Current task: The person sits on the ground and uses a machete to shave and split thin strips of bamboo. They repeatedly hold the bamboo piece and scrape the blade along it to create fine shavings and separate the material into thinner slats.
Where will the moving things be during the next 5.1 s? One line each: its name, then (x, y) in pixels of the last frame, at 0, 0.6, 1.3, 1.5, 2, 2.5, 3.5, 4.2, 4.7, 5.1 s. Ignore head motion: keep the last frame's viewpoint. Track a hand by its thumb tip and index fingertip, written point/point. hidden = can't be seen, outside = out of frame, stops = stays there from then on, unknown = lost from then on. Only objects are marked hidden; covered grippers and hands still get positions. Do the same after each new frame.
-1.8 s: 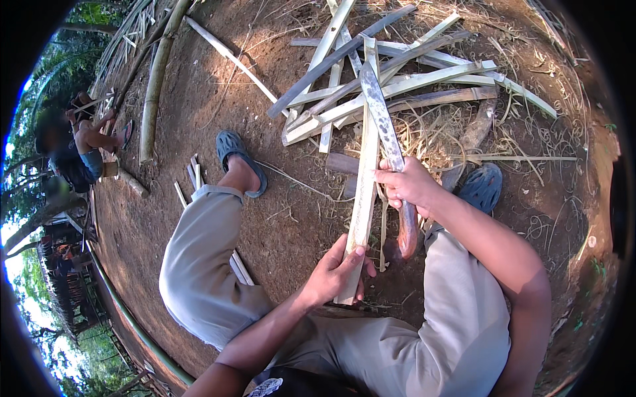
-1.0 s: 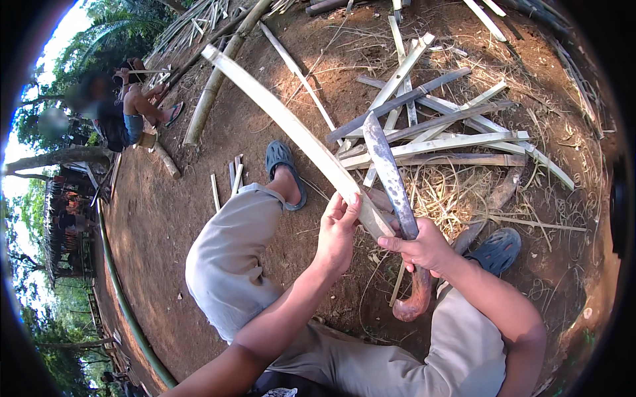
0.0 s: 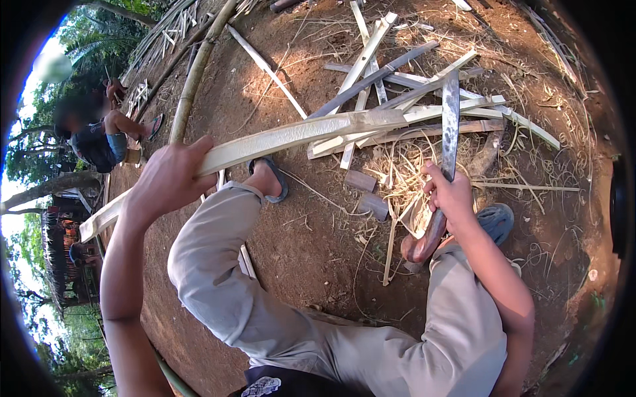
pale split bamboo slat: (248, 148) (184, 182) (206, 166) (205, 160) (209, 166) (208, 145) (207, 188) (206, 184) stops
machete with wooden handle: (449, 151) (438, 204) (367, 215) (368, 211) (371, 206) (364, 209) (373, 211) (373, 190) (372, 191) (385, 190)
left hand: (210, 184)/(206, 165) (270, 196)/(250, 174) (289, 179)/(284, 182) (292, 174)/(285, 178) (294, 178)/(290, 180) (301, 175)/(295, 180) (294, 187)/(289, 187) (298, 184)/(294, 184) (301, 186)/(296, 188) (303, 185)/(298, 188)
right hand: (428, 166)/(427, 180) (438, 229)/(433, 232) (368, 248)/(368, 246) (367, 238)/(368, 242) (372, 232)/(374, 243) (364, 237)/(364, 245) (370, 233)/(374, 240) (367, 233)/(369, 234) (370, 231)/(373, 238) (373, 230)/(377, 235)

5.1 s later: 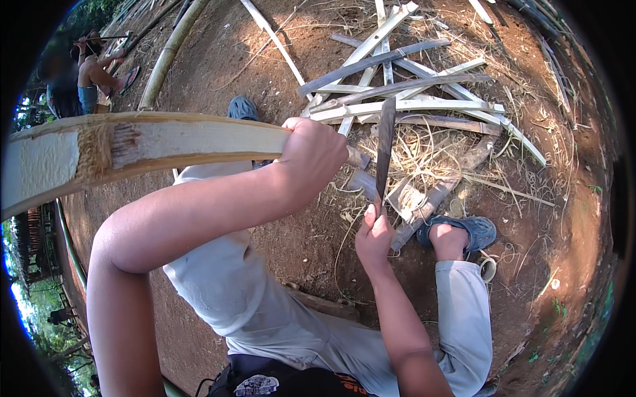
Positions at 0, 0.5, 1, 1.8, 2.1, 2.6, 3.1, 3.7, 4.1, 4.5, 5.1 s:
pale split bamboo slat: (194, 138) (200, 127) (195, 98) (221, 112) (205, 103) (215, 111) (213, 107) (223, 117) (217, 115) (222, 84) (229, 109)
machete with wooden handle: (382, 174) (363, 184) (352, 187) (363, 195) (369, 176) (358, 189) (364, 169) (365, 189) (366, 187) (361, 187) (364, 178)
left hand: (310, 157)/(304, 159) (309, 151)/(304, 153) (303, 144)/(296, 149) (321, 153)/(316, 153) (316, 148)/(312, 151) (318, 147)/(317, 148) (320, 146)/(317, 148) (326, 150)/(322, 151) (321, 149)/(319, 152) (323, 142)/(318, 146) (334, 150)/(330, 153)
right hand: (366, 212)/(367, 218) (367, 210)/(370, 217) (352, 215)/(356, 224) (359, 216)/(359, 227) (358, 215)/(358, 224) (354, 214)/(355, 225) (363, 209)/(363, 219) (368, 212)/(369, 220) (369, 208)/(371, 217) (361, 215)/(365, 225) (360, 208)/(360, 217)

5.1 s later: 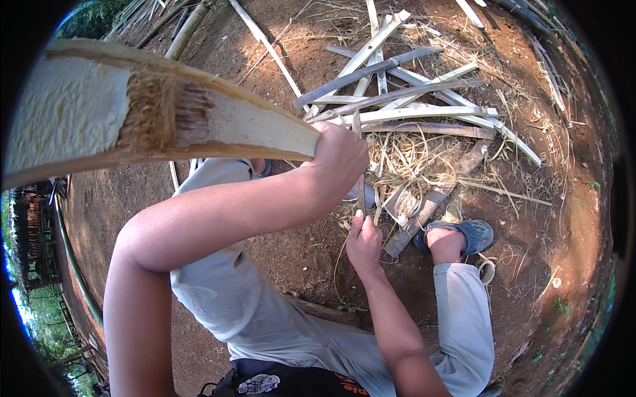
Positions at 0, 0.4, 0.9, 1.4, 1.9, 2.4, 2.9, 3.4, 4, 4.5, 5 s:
pale split bamboo slat: (229, 122) (215, 115) (217, 106) (244, 94) (245, 89) (247, 85) (226, 88) (224, 92) (235, 79) (242, 84) (249, 79)
machete with wooden handle: (361, 187) (361, 188) (372, 172) (390, 183) (363, 200) (368, 193) (372, 174) (365, 197) (361, 186) (376, 174) (380, 175)
left hand: (329, 160)/(325, 163) (320, 158)/(318, 161) (326, 149)/(323, 153) (331, 161)/(327, 162) (327, 162)/(323, 162) (324, 159)/(322, 158) (316, 154)/(316, 153) (320, 151)/(319, 149) (320, 147)/(319, 147) stops

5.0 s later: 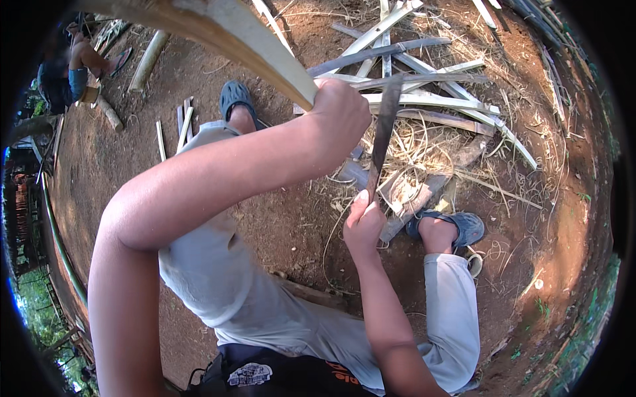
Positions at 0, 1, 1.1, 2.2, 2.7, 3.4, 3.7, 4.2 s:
pale split bamboo slat: (253, 48) (240, 46) (254, 37) (248, 57) (250, 41) (250, 56) (224, 38) (247, 35)
machete with wooden handle: (378, 159) (355, 180) (356, 171) (355, 184) (376, 157) (359, 185) (356, 177) (356, 171)
right hand: (356, 199)/(355, 206) (350, 203)/(351, 217) (352, 201)/(352, 214) (352, 205)/(353, 218) (355, 202)/(354, 211) (358, 208)/(359, 219) (352, 208)/(354, 217) (349, 203)/(352, 210)

